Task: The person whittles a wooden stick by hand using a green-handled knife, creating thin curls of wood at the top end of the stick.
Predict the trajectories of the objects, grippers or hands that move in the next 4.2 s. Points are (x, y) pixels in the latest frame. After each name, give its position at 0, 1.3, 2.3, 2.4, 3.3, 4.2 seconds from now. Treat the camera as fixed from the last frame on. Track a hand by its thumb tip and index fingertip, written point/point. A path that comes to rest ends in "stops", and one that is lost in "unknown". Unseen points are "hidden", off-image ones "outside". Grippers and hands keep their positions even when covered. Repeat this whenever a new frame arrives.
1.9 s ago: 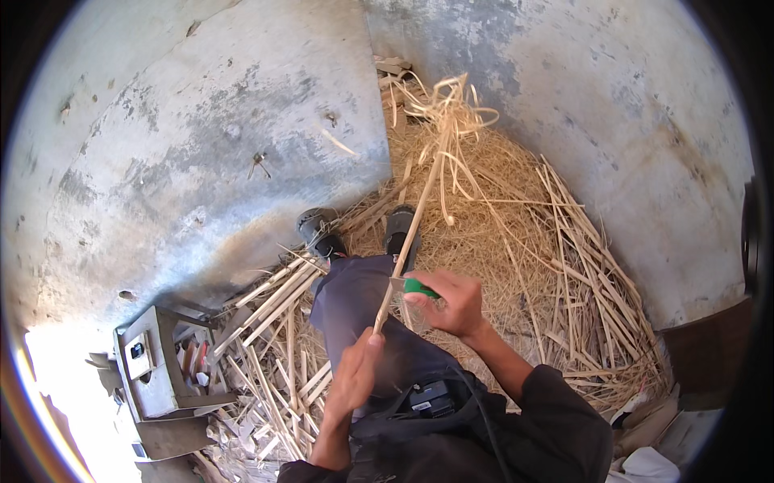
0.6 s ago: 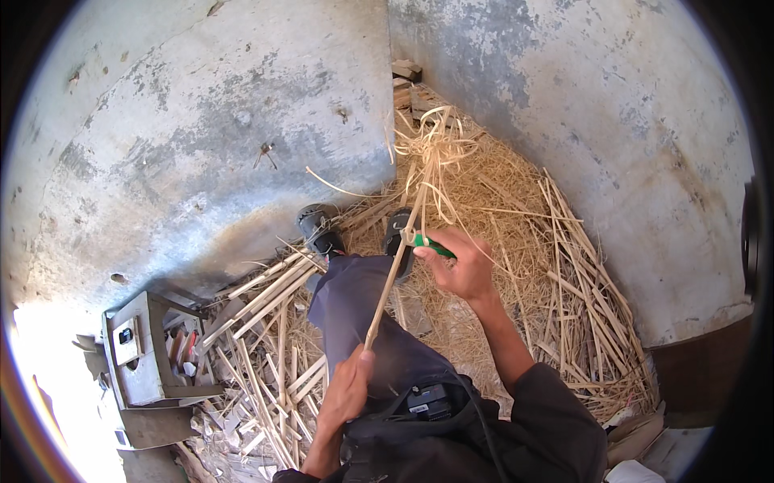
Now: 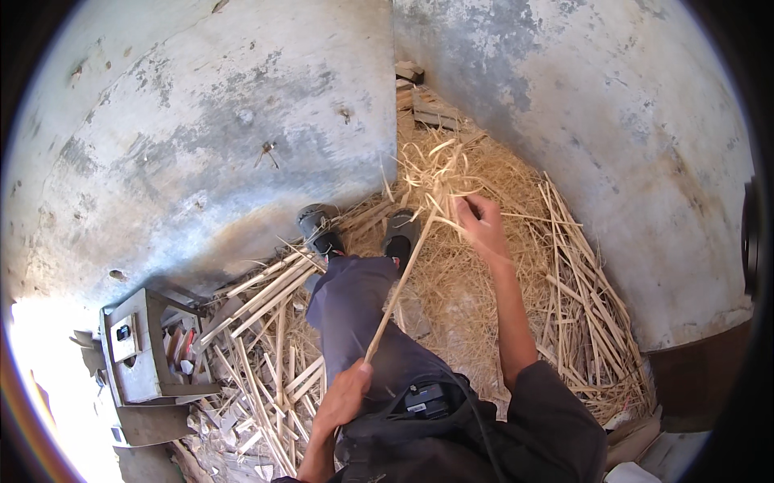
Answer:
wooden stick with curled shavings: (398, 292) (370, 240) (390, 229) stops
green-handled knife: (473, 209) (429, 265) (407, 304) (406, 304) (401, 305) (401, 301)
left hand: (363, 363)/(365, 382) (351, 311)/(369, 345) (364, 317)/(389, 334) (363, 317)/(387, 336) (358, 321)/(372, 353) (355, 318)/(368, 353)
right hand: (450, 203)/(450, 203) (418, 273)/(412, 243) (396, 319)/(402, 293) (396, 318)/(400, 293) (390, 318)/(395, 291) (388, 311)/(395, 284)

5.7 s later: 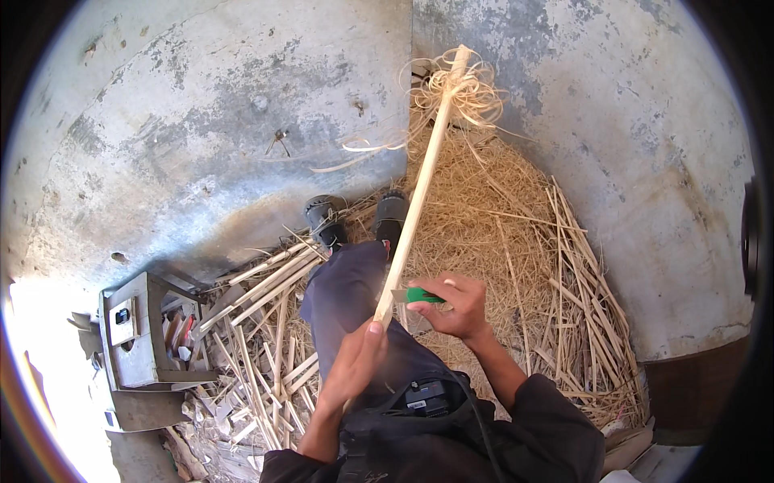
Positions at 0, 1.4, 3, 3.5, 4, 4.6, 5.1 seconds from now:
wooden stick with curled shavings: (409, 229) (402, 234) (414, 236) (415, 237) (413, 239) (411, 240) (409, 247)
left hand: (372, 319)/(384, 344) (369, 326)/(373, 353) (379, 330)/(383, 337) (379, 332)/(382, 341) (378, 332)/(380, 344) (375, 336)/(378, 346) (374, 341)/(375, 351)
right hand: (404, 308)/(413, 283) (403, 297)/(412, 273) (413, 301)/(413, 282) (414, 299)/(417, 280) (415, 297)/(420, 275) (415, 294)/(419, 274) (415, 291)/(419, 271)

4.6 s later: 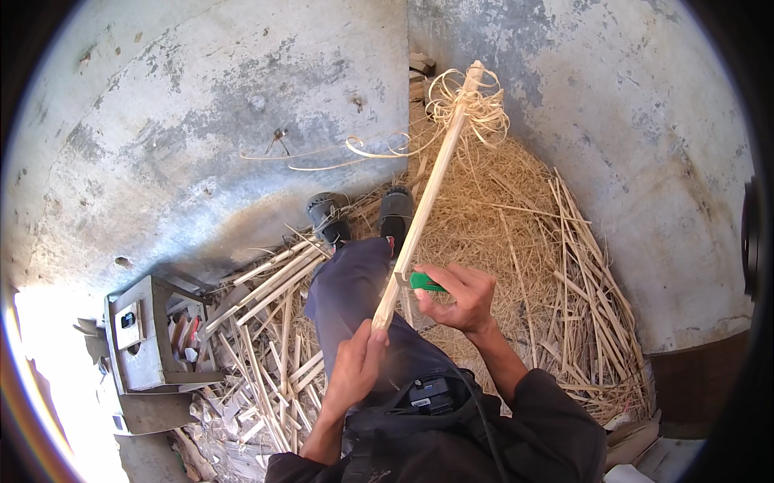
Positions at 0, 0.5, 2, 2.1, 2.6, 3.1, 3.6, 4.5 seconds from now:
wooden stick with curled shavings: (414, 235) (412, 242) (414, 230) (414, 230) (413, 231) (421, 254) (418, 232) (417, 239)
green-handled knife: (424, 281) (428, 277) (418, 302) (418, 302) (425, 290) (461, 247) (421, 299) (430, 287)
left hand: (379, 332)/(382, 342) (378, 337)/(379, 347) (387, 329)/(396, 336) (386, 328)/(394, 335) (385, 332)/(391, 340) (390, 346)/(391, 350) (389, 334)/(385, 342) (390, 340)/(382, 338)
right hand: (418, 289)/(422, 269) (418, 286)/(421, 266) (405, 314)/(407, 289) (403, 314)/(407, 287) (412, 300)/(417, 274) (447, 249)/(449, 233) (410, 310)/(414, 289) (421, 294)/(423, 275)

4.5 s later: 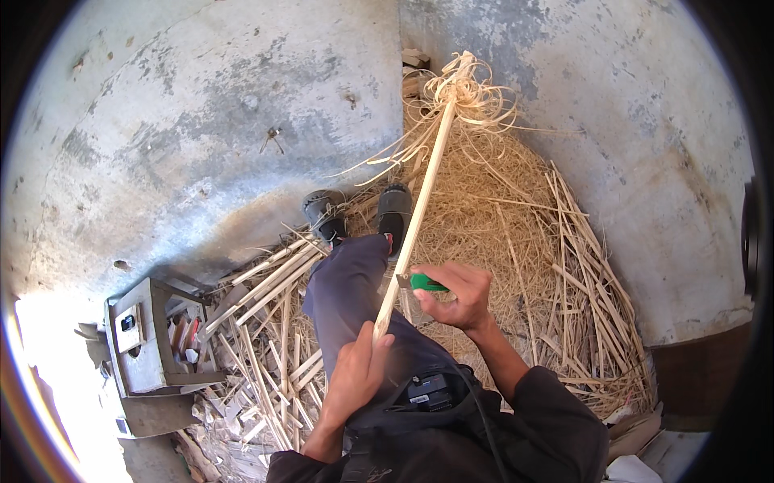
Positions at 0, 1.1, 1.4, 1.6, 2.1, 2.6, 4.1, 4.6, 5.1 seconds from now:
wooden stick with curled shavings: (411, 234) (410, 251) (415, 242) (423, 241) (419, 235) (421, 245) (412, 238) stops
green-handled knife: (426, 283) (445, 255) (451, 269) (430, 288) (423, 294) (444, 273) (421, 291) (422, 287) (423, 282)
right hand: (417, 290)/(418, 271) (434, 258)/(437, 243) (436, 273)/(439, 258) (419, 296)/(421, 277) (411, 302)/(414, 284) (431, 279)/(435, 262) (412, 299)/(414, 279) (412, 294)/(415, 275) (414, 288)/(418, 268)

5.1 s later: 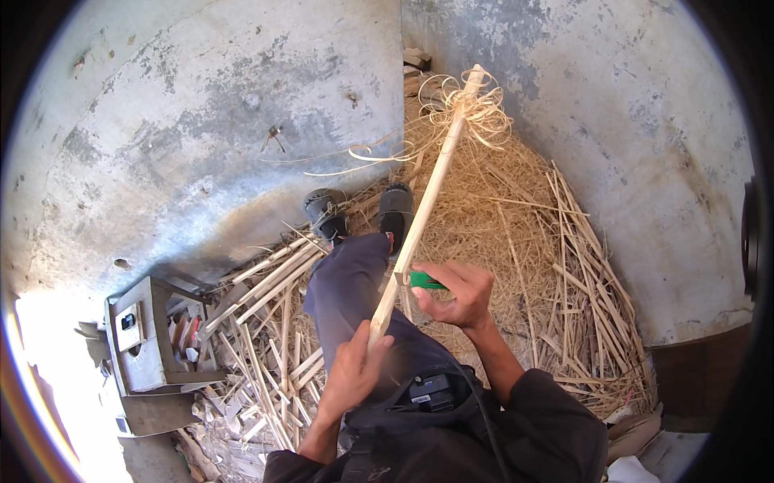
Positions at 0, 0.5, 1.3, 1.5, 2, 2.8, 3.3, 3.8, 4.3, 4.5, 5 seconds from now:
wooden stick with curled shavings: (411, 242) (417, 267) (419, 238) (416, 235) (418, 230) (418, 243) (422, 231) (428, 270) (438, 273) stops
green-handled knife: (424, 280) (488, 214) (424, 285) (419, 290) (422, 286) (456, 259) (427, 289) (422, 304) (425, 311) (430, 311) (437, 308)
left hand: (388, 339)/(377, 340) (387, 359)/(383, 355) (385, 318)/(392, 322) (385, 318)/(391, 322) (386, 317)/(387, 330) (386, 333)/(388, 340) (383, 319)/(388, 324) (385, 324)/(379, 326) (384, 327)/(378, 330) stops
right hand: (416, 287)/(420, 267) (481, 207)/(480, 202) (415, 296)/(418, 272) (409, 301)/(412, 275) (411, 297)/(416, 271) (444, 259)/(448, 242) (417, 297)/(419, 278) (414, 312)/(413, 326) (420, 313)/(438, 333) (423, 313)/(441, 333) (428, 309)/(445, 329)

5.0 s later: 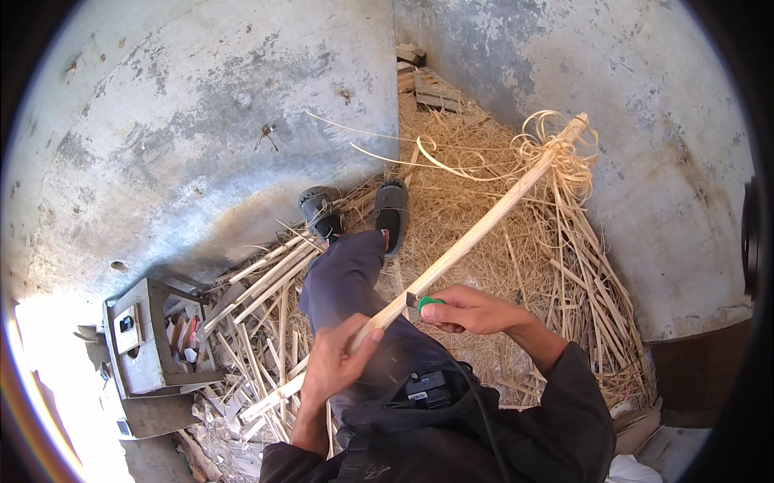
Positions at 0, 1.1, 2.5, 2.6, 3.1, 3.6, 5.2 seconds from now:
wooden stick with curled shavings: (433, 273) (401, 256) (428, 253) (429, 251) (428, 253) stops
green-handled knife: (431, 307) (456, 290) (419, 309) (417, 311) (414, 315) (431, 295) (425, 295)
left hand: (379, 330)/(373, 335) (356, 330)/(356, 336) (382, 325)/(372, 330) (383, 325)/(373, 330) (385, 327)/(374, 331) (382, 333)/(374, 335) (383, 329)/(372, 337)
right hand: (422, 308)/(440, 328) (445, 275)/(459, 300) (415, 306)/(430, 329) (414, 311)/(429, 333) (410, 314)/(425, 336) (429, 292)/(441, 315) (420, 295)/(440, 319)

